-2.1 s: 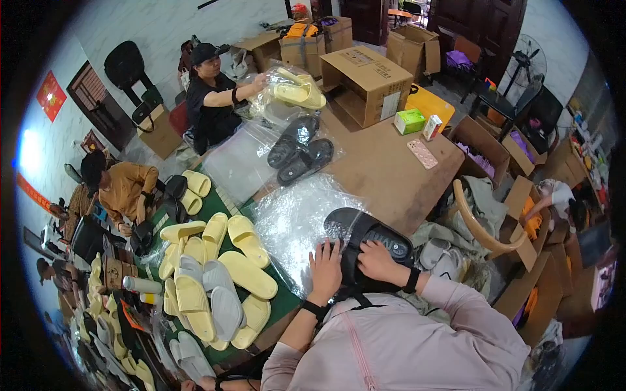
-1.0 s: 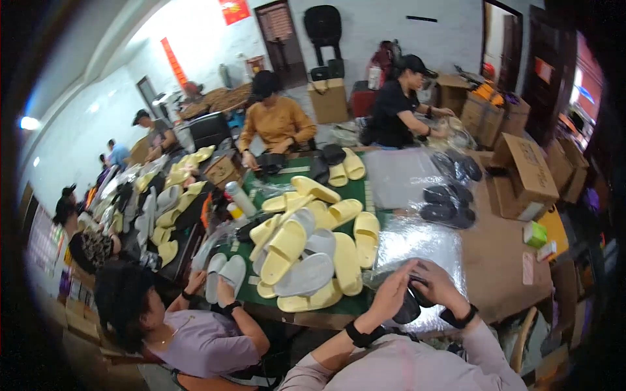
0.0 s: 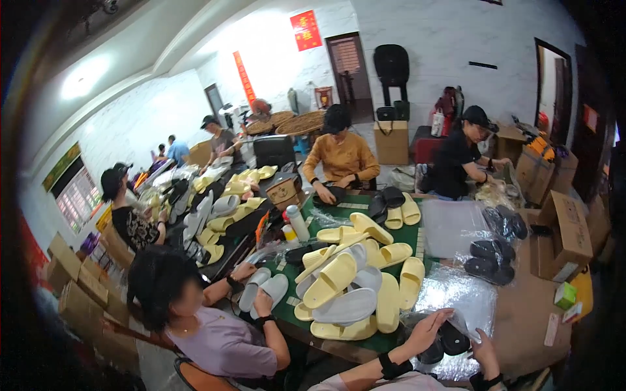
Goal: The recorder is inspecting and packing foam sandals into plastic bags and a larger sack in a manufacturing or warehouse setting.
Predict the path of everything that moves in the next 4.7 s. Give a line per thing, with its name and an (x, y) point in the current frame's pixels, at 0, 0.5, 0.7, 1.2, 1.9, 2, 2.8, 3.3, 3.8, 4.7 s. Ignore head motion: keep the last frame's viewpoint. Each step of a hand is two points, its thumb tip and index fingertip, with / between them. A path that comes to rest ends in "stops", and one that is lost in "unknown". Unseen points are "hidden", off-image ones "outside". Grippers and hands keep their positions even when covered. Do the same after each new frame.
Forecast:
pair of black foam sandals: (442, 341) (452, 324) (437, 298) (393, 280) (377, 231) (420, 245) stops
clear plastic bag: (442, 335) (458, 324) (439, 305) (379, 291) (377, 234) (473, 274) stops
pair of yellow foam sandals: (331, 280) (331, 280) (331, 280) (331, 280) (331, 280) (331, 280) (331, 280) (331, 280) (265, 284) (266, 371)
left hand: (442, 315)/(451, 310) (434, 313)/(442, 302) (395, 306)/(405, 296) (361, 332)/(359, 322) (354, 367)/(348, 356) (344, 374)/(342, 363) (364, 333)/(368, 320) (287, 293)/(265, 289) (259, 294)/(229, 284) (253, 376)/(236, 369)
right hand: (473, 345)/(478, 330) (492, 311)/(488, 307) (480, 277)/(474, 275) (440, 239)/(434, 242) (429, 227)/(425, 226) (423, 268)/(419, 265) (382, 338)/(376, 325) (385, 339)/(384, 325) (390, 341)/(390, 329) (412, 358)/(408, 351)

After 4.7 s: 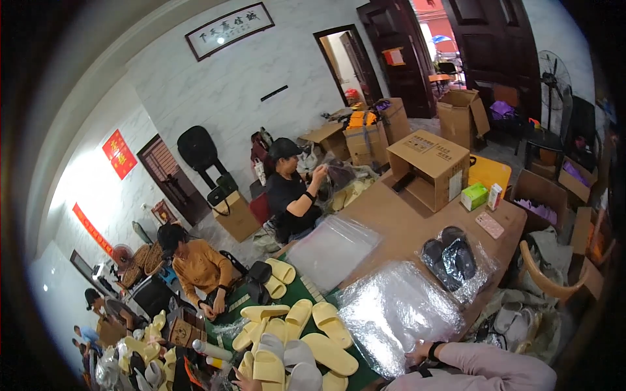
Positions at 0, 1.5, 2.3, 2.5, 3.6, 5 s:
pair of yellow foam sandals: (266, 371) (345, 322) (363, 321) (364, 323) (358, 319) (414, 348)
clear plastic bag: (399, 315) (399, 315) (399, 315) (399, 315) (399, 315) (361, 297)
left hand: (252, 377)/(236, 370) (330, 327)/(329, 319) (374, 337)/(358, 326) (376, 349)/(369, 337) (382, 356)/(381, 345) (375, 339)/(372, 331)
right hand: (411, 358)/(407, 351) (383, 352)/(375, 345) (386, 343)/(387, 342) (379, 330)/(378, 328) (369, 309)/(364, 304) (434, 324)/(426, 327)

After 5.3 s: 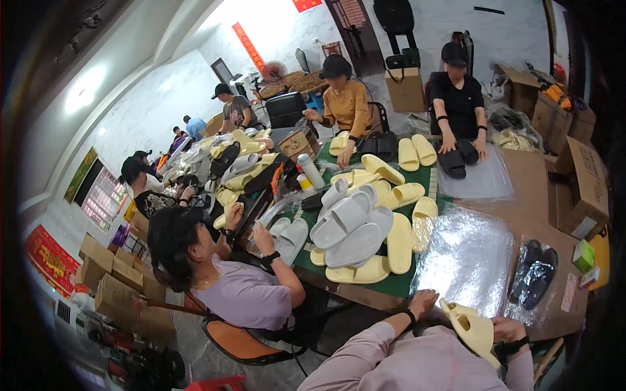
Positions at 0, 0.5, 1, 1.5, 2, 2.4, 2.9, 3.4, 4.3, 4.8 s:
pair of yellow foam sandals: (471, 329) (471, 319) (484, 293) (494, 264) (545, 255) stops
clear plastic bag: (465, 262) (469, 257) (476, 261) (489, 263) (538, 258) (540, 272) stops
pair of gray foam sandals: (342, 215) (342, 215) (342, 215) (342, 215) (342, 215) (342, 215) (342, 215) (342, 215) (349, 214) (356, 169)
left hand: (433, 304)/(437, 295) (449, 284)/(452, 275) (463, 288)/(472, 279) (470, 318)/(484, 317) (461, 313)/(469, 304) (452, 288)/(456, 278) (365, 249)/(360, 238) (342, 234)/(334, 227) (347, 224)/(348, 224) (354, 185)/(352, 177)
right hand: (487, 331)/(480, 331) (482, 317)/(476, 317) (484, 300)/(483, 291) (483, 277)/(487, 278) (537, 263)/(538, 260) (474, 298)/(477, 292) (443, 304)/(439, 293) (418, 390)/outside (372, 302)/(361, 294) (414, 294)/(407, 288)

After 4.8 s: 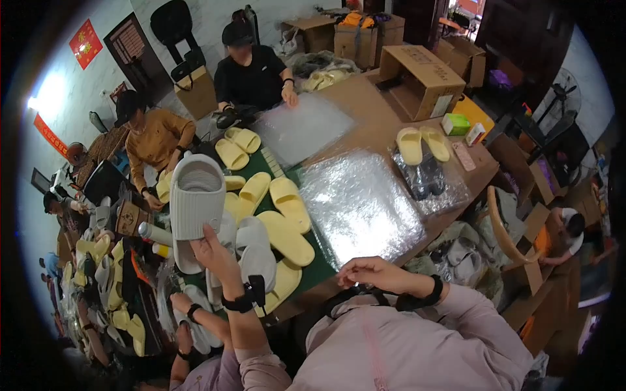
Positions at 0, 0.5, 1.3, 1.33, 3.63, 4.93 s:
pair of gray foam sandals: (197, 210) (374, 213) (394, 205) (393, 206) (408, 234) (405, 239)
clear plastic bag: (360, 208) (360, 208) (348, 211) (347, 211) (352, 207) (365, 202)
left hand: (206, 227)/(199, 220) (364, 223)/(368, 221) (373, 263)/(365, 249) (374, 267)/(368, 251) (364, 261)/(361, 249) (356, 228)/(356, 224)
right hand: (351, 275)/(339, 275) (378, 233)/(377, 219) (400, 213)/(396, 206) (399, 212)/(397, 205) (421, 230)/(412, 228) (414, 240)/(402, 239)

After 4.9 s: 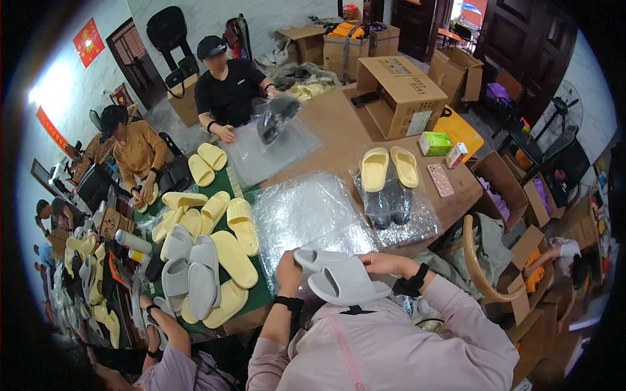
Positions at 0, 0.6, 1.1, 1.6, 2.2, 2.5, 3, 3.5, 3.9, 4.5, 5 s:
pair of gray foam sandals: (340, 277) (353, 246) (333, 218) (323, 212) (320, 242) (317, 246) (316, 211) (382, 152) (367, 144) stops
clear plastic bag: (313, 230) (310, 231) (313, 230) (317, 226) (320, 246) (317, 250) (313, 214) (384, 150) (374, 140) stops
left hand: (300, 256)/(301, 252) (323, 259)/(325, 247) (340, 259)/(346, 248) (357, 270)/(366, 259) (281, 225)/(289, 224) (285, 230)/(295, 231) (271, 239)/(263, 229) (309, 284)/(304, 277) (316, 283)/(312, 275) (242, 289)/(211, 290) (218, 300)/(191, 290)
right hand: (358, 276)/(347, 273) (357, 254)/(355, 250) (336, 253)/(340, 243) (325, 229)/(325, 223) (332, 283)/(338, 240) (328, 283)/(326, 239) (352, 183)/(353, 179) (401, 178)/(404, 168) (329, 256)/(324, 248) (323, 287)/(315, 275) (322, 281)/(317, 268)

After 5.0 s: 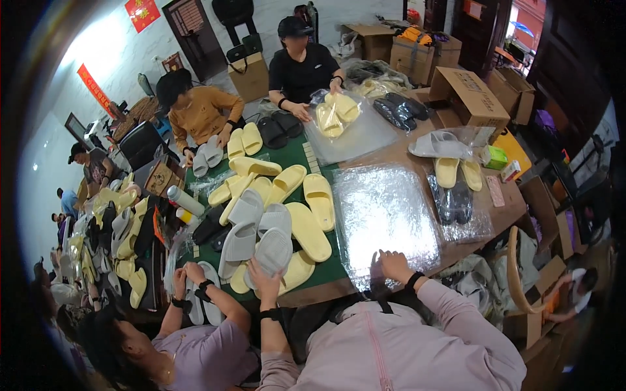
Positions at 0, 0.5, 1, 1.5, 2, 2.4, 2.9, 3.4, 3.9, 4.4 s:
gray foam sandal: (237, 249) (238, 235) (240, 218) (266, 212) (305, 226) (310, 219) (381, 198) (410, 194) (371, 216) (394, 231)
gray foam sandal: (270, 255) (272, 255) (272, 255) (326, 247) (381, 235) (389, 228) (399, 219) (405, 222) (413, 200) (418, 220)
left hand: (279, 270)/(252, 256) (242, 247)/(239, 248) (244, 230)/(244, 224) (277, 220)/(271, 212) (327, 245)/(322, 232) (314, 240)/(311, 232) (369, 228)/(367, 214) (393, 220)/(389, 206) (364, 219)/(362, 218) (388, 229)/(390, 227)
right hand: (385, 266)/(382, 253) (367, 263)/(369, 250) (314, 276)/(319, 250) (288, 268)/(292, 253) (288, 269)/(286, 256) (295, 279)/(293, 268) (372, 234)/(388, 232) (403, 231)/(414, 217) (417, 225)/(420, 218) (423, 228)/(427, 220)

